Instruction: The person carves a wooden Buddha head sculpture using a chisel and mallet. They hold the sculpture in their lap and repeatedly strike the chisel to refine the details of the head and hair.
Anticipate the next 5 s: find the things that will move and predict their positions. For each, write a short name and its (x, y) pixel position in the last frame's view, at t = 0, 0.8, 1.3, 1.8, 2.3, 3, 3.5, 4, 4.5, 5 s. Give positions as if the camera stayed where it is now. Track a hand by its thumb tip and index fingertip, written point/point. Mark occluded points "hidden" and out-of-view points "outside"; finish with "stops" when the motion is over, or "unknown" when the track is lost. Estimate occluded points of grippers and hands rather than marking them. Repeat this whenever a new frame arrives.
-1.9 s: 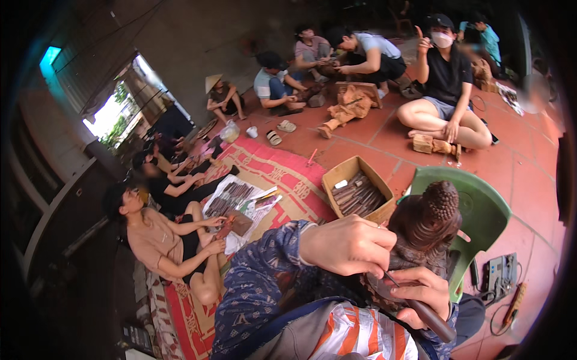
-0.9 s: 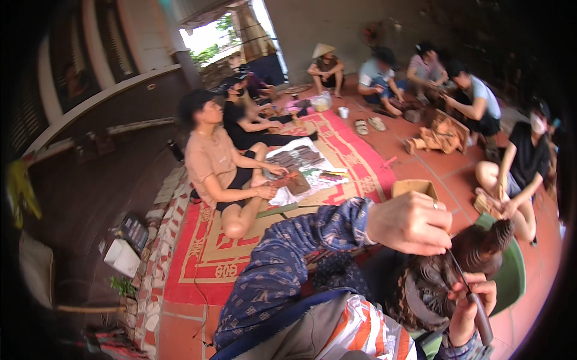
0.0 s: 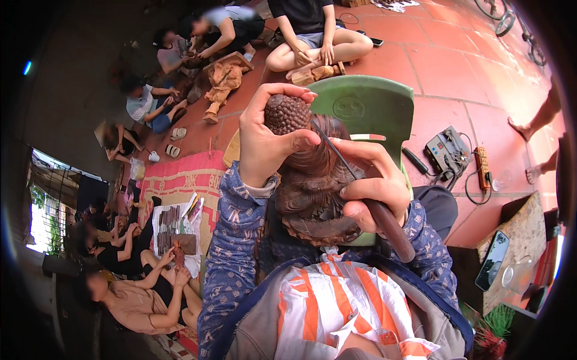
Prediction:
dark wooden Buddha statue: (316, 171) (319, 157) (319, 157) (319, 157) (315, 162) (314, 174) stops
wooden-handled chisel: (371, 203) (395, 198) (279, 170) (237, 184) (171, 132) (181, 122) (186, 119) (187, 121) (197, 139) (202, 161)
left hand: (324, 144)/(296, 84) (329, 199)/(334, 182) (322, 217)/(320, 208) (292, 198)/(283, 189) (238, 123)/(219, 116) (250, 115)/(229, 107) (255, 115)/(237, 106) (261, 117)/(249, 108) (271, 122)/(259, 117) (273, 121)/(263, 126)
right hand: (347, 219)/(340, 191) (376, 204)/(356, 190) (320, 226)/(337, 203) (321, 208)/(325, 202) (285, 163)/(295, 88) (282, 144)/(298, 102) (281, 146)/(294, 99) stops

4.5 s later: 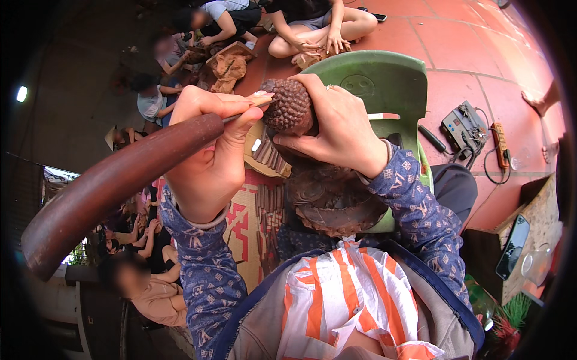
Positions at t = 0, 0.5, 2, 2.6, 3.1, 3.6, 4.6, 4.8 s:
wooden-handled chisel: (180, 141) (188, 164) (167, 136) (167, 132) (169, 138) (181, 149) (164, 135) (174, 138)
left hand: (259, 111)/(245, 107) (262, 110)/(249, 117) (244, 107)/(222, 106) (239, 106)/(218, 107) (242, 107)/(220, 107) (248, 111)/(226, 110) (238, 104)/(218, 107) (246, 103)/(228, 105)

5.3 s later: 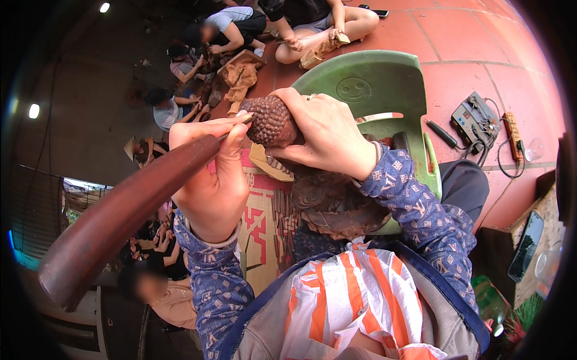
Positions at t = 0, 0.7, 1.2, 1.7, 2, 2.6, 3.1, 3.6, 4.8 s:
dark wooden Buddha statue: (320, 173) (323, 170) (323, 156) (323, 156) (323, 156) (323, 156) (318, 160) (319, 161) (327, 158)
wooden-handled chisel: (185, 163) (179, 127) (285, 156) (380, 165) (387, 161) (346, 199) (333, 210) (327, 210) (355, 120)
left hand: (241, 126)/(234, 123) (249, 128)/(236, 133) (274, 221)/(272, 197) (303, 194)/(296, 187) (293, 174)/(278, 165) (296, 164)/(231, 90) (285, 152)/(280, 86) (292, 152)/(283, 92) (306, 125)/(281, 95)
right hand: (277, 148)/(276, 98) (277, 146)/(277, 98) (303, 195)/(298, 102) (320, 196)/(326, 176) (314, 177)/(329, 167) (317, 217)/(307, 184) (312, 215)/(294, 192) (294, 219)/(298, 197) (326, 131)/(325, 135)

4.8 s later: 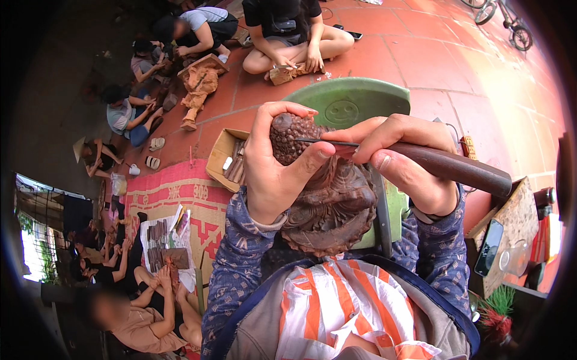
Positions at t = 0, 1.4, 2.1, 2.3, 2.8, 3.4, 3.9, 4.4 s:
wooden-handled chisel: (401, 153) (355, 230) (373, 220) (377, 197) (367, 201) (349, 207) (351, 212) (351, 215)
left hand: (337, 148)/(302, 111) (328, 178)/(300, 104) (332, 181)/(296, 105) (337, 166)/(299, 104) (331, 154)/(297, 104) (328, 158)/(298, 105) (328, 165)/(297, 104) (327, 166)/(300, 106)
right hand: (380, 161)/(362, 161) (329, 215)/(339, 207) (334, 227)/(349, 209) (365, 219)/(346, 197) (348, 223)/(339, 198) (325, 223)/(325, 200) (327, 231)/(328, 205) (324, 228)/(327, 209)

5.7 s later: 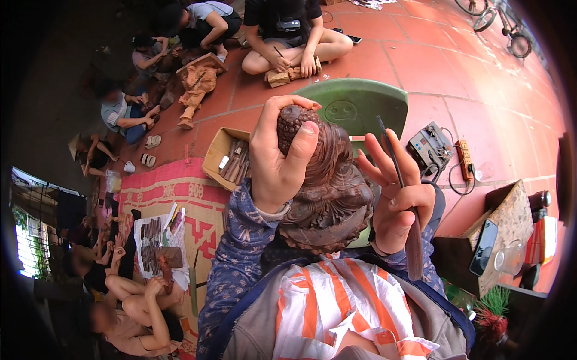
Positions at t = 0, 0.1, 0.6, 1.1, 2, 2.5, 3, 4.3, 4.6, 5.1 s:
dark wooden Buddha statue: (321, 175) (321, 176) (322, 177) (321, 175) (321, 173) (322, 173) (323, 172) (324, 170) (322, 169) (306, 158)
wooden-handled chisel: (408, 205) (409, 207) (400, 164) (399, 143) (402, 163) (392, 82) (400, 145) (376, 99) (387, 90) (434, 238)
left hand: (311, 120)/(305, 106) (271, 107)/(302, 101) (328, 167)/(275, 84) (332, 152)/(287, 96) (327, 151)/(284, 97) (331, 150)/(287, 96) (328, 150)/(285, 97) (328, 148)/(283, 95) (327, 148)/(283, 97) (419, 260)/(430, 217)
right hand: (414, 228)/(391, 197) (410, 229)/(394, 196) (368, 182)/(374, 156) (367, 162)/(372, 132) (357, 181)/(377, 145) (409, 81)/(386, 69) (366, 172)/(379, 134) (373, 110)/(362, 89) (401, 96)/(381, 80) (380, 232)/(394, 213)

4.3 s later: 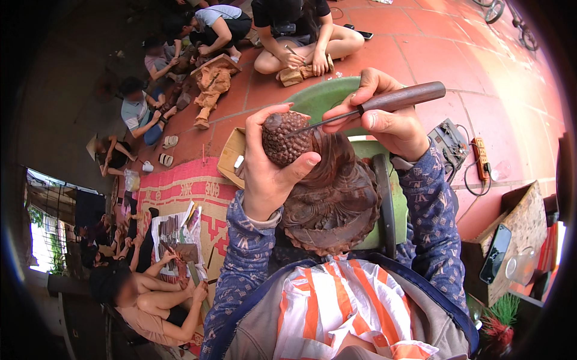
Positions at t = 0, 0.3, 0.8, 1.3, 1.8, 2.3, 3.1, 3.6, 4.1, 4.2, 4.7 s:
dark wooden Buddha statue: (325, 178) (323, 177) (302, 169) stops
wooden-handled chisel: (374, 104) (386, 94) (435, 252) (423, 280) (426, 167) (425, 141) (417, 112) (415, 109) (417, 140) (417, 135) (398, 105)
black wooden bar mallet: (385, 202) (385, 202) (385, 202) (385, 202) (395, 219) (434, 193) (434, 177) (430, 168) (430, 177) (431, 177) (438, 163)
left hand: (325, 157)/(281, 103) (324, 158)/(282, 105) (417, 274)/(430, 231) (402, 262)/(424, 256) (425, 184)/(434, 155) (418, 158)/(425, 125) (403, 127)/(404, 104) (401, 127)/(402, 100) (421, 160)/(431, 126) (421, 154)/(432, 120) (395, 115)/(402, 84)
right hand: (369, 117)/(360, 94) (401, 100)/(381, 83) (382, 241)/(398, 222) (371, 242)/(376, 224) (388, 232)/(396, 212) (407, 215)/(412, 209) (416, 186)/(415, 179) (409, 177)/(411, 167) (408, 187)/(411, 180) (408, 187)/(412, 182) (418, 171)/(419, 167)

